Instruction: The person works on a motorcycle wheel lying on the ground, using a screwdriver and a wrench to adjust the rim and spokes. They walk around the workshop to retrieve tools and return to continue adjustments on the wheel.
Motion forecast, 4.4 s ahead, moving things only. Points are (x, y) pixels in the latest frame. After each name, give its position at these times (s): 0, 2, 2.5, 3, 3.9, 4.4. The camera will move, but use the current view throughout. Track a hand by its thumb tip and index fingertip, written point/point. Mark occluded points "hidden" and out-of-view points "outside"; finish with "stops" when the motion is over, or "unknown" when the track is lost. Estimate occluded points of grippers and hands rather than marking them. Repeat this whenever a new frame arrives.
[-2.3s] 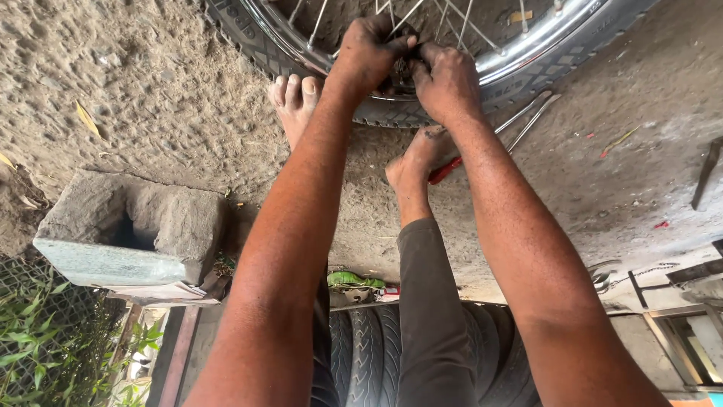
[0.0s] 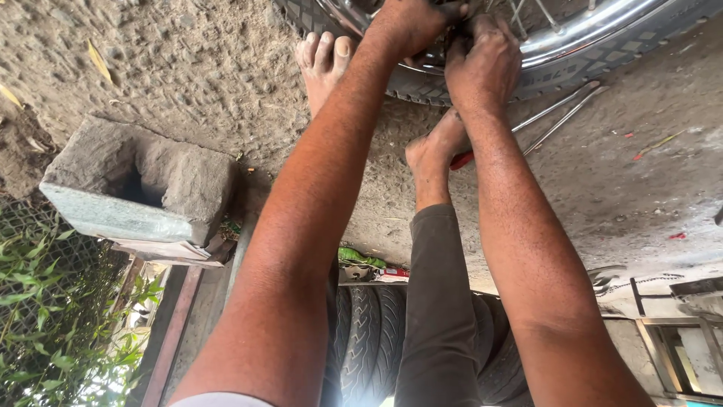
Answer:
right hand: (458, 33)/(469, 21) (522, 97)/(528, 102) (472, 136)/(483, 135) (461, 139)/(470, 138) (417, 324)/(449, 288) outside

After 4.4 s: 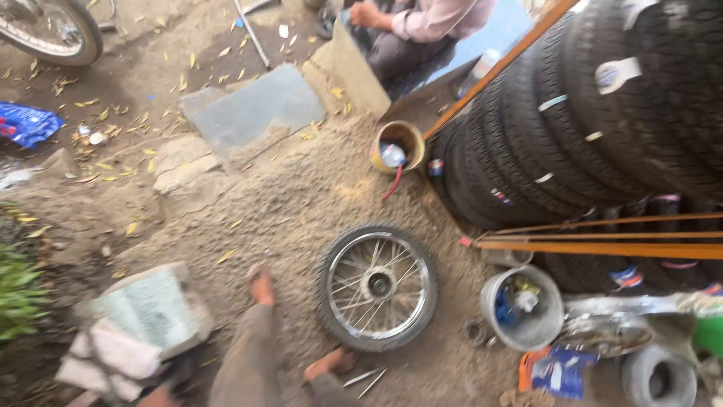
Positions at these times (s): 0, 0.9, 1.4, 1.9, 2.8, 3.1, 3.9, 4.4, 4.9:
left hand: (198, 373)/(192, 368) (62, 299)/(55, 299) (109, 165)/(109, 166) (55, 89)/(52, 97) outside outside outside outside outside
right hand: (409, 359)/(418, 363) (338, 258)/(361, 261) (324, 25)/(331, 35) (307, 62)/(318, 68) outside outside outside outside outside

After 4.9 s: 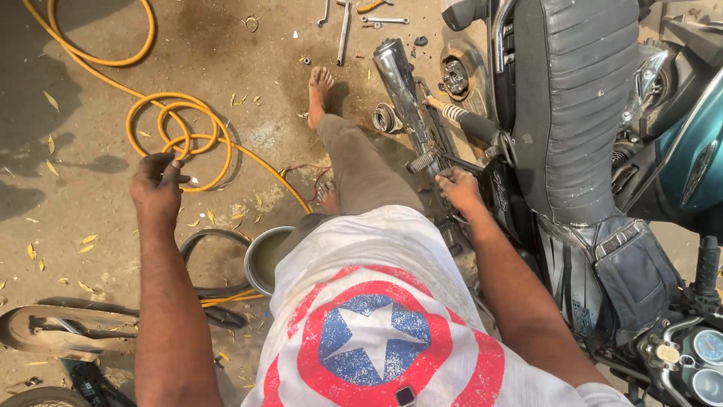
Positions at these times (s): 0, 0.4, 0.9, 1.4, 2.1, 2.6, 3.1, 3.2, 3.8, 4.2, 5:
silver ring wrench: (385, 20) (385, 20) hidden hidden hidden (252, 224) (290, 319) (315, 351) outside outside outside
left hand: (182, 167)/(178, 159) (225, 252)/(225, 257) (116, 145)/(118, 148) (99, 141)/(105, 146) outside outside (409, 152)/(407, 156) (414, 181)/(412, 185) (467, 287)/(472, 281) outside outside
right hand: (435, 176)/(437, 175) (360, 94)/(366, 90) (376, 49)/(384, 48) (384, 64)/(391, 63) (297, 190)/(298, 198) (235, 233)/(237, 231) (268, 325)/(276, 330) (277, 344)/(286, 350) outside outside outside

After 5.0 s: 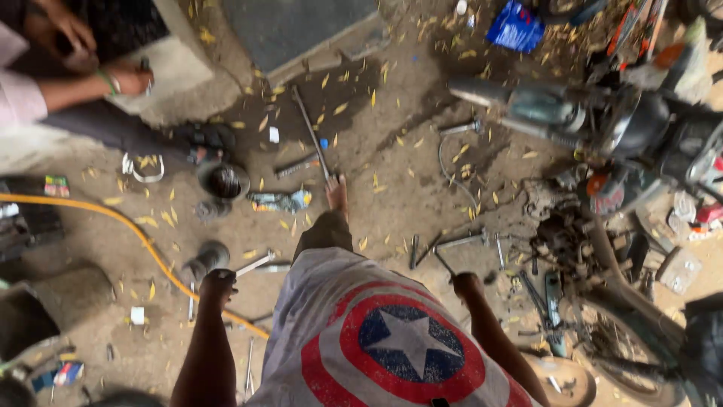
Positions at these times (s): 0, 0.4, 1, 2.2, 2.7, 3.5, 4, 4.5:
silver ring wrench: (445, 263) (425, 130) outside outside outside outside outside outside
left hand: (237, 269)/(235, 270) (258, 26)/(257, 22) outside outside unknown
right hand: (446, 272)/(449, 280) (426, 133)/(428, 143) outside outside outside outside outside outside

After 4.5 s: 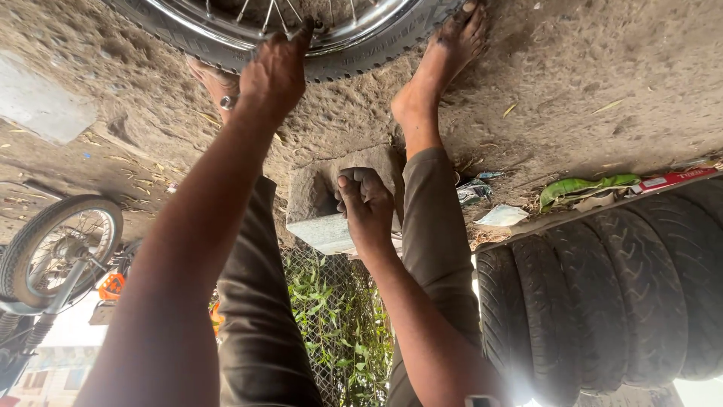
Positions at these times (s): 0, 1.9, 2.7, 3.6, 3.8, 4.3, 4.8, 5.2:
silver ring wrench: (239, 93) (343, 66) (232, 96) (324, 34) (346, 19) (309, 38) (321, 21) (383, 11)
left hand: (289, 47)/(315, 10) (305, 36)/(319, 27) (271, 56)/(306, 14) unknown
right hand: (342, 179)/(340, 181) (342, 184)/(339, 187) (334, 187)/(333, 190) stops

